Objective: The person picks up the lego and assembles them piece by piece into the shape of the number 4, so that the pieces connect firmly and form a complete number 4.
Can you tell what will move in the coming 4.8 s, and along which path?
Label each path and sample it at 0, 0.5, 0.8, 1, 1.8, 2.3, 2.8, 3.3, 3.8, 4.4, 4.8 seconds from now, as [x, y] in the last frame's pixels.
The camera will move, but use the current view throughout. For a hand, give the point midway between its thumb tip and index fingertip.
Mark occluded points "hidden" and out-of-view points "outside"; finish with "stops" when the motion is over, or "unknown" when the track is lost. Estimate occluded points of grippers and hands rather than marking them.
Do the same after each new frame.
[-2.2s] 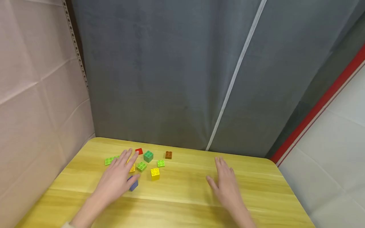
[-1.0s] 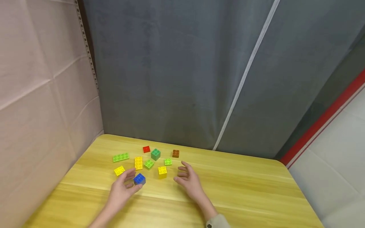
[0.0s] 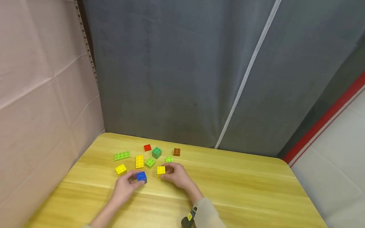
blue square lego brick: [141, 177] [143, 178] [142, 178] [143, 177] [144, 177] [162, 176] [180, 179] [186, 183] stops
yellow square lego brick: [161, 171] [169, 176] [177, 179] [182, 183] [187, 188] [186, 188] [187, 189] [185, 193] stops
left hand: [141, 179] [142, 179] [142, 180] [142, 179] [144, 179] [162, 177] [181, 180] [187, 185] stops
right hand: [160, 173] [168, 177] [176, 181] [181, 185] [186, 191] stops

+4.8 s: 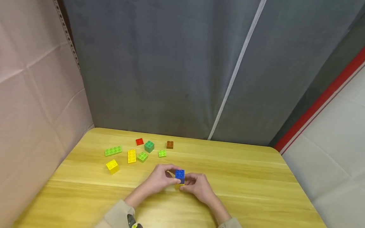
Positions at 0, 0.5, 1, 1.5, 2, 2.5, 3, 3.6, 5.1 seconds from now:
left hand: [181, 178] [183, 179] [183, 179] [182, 179] [181, 177] [158, 175] [136, 181] [114, 168] [113, 151]

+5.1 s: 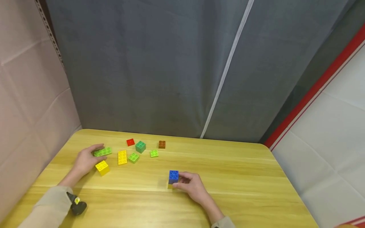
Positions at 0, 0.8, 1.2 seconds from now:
long lime green lego plate: [103, 152] [103, 149] [114, 147]
left hand: [102, 152] [104, 149] [116, 146]

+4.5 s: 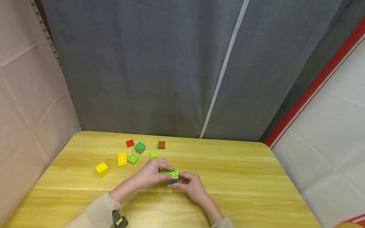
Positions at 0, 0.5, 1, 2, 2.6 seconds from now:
left hand: [174, 176] [174, 177] [174, 177] [166, 176] [152, 167]

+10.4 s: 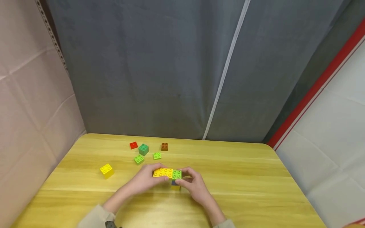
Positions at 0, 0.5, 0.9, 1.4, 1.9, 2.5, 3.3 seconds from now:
left hand: [168, 176] [166, 174] [160, 173] [157, 176] [157, 177] [154, 175] [146, 169]

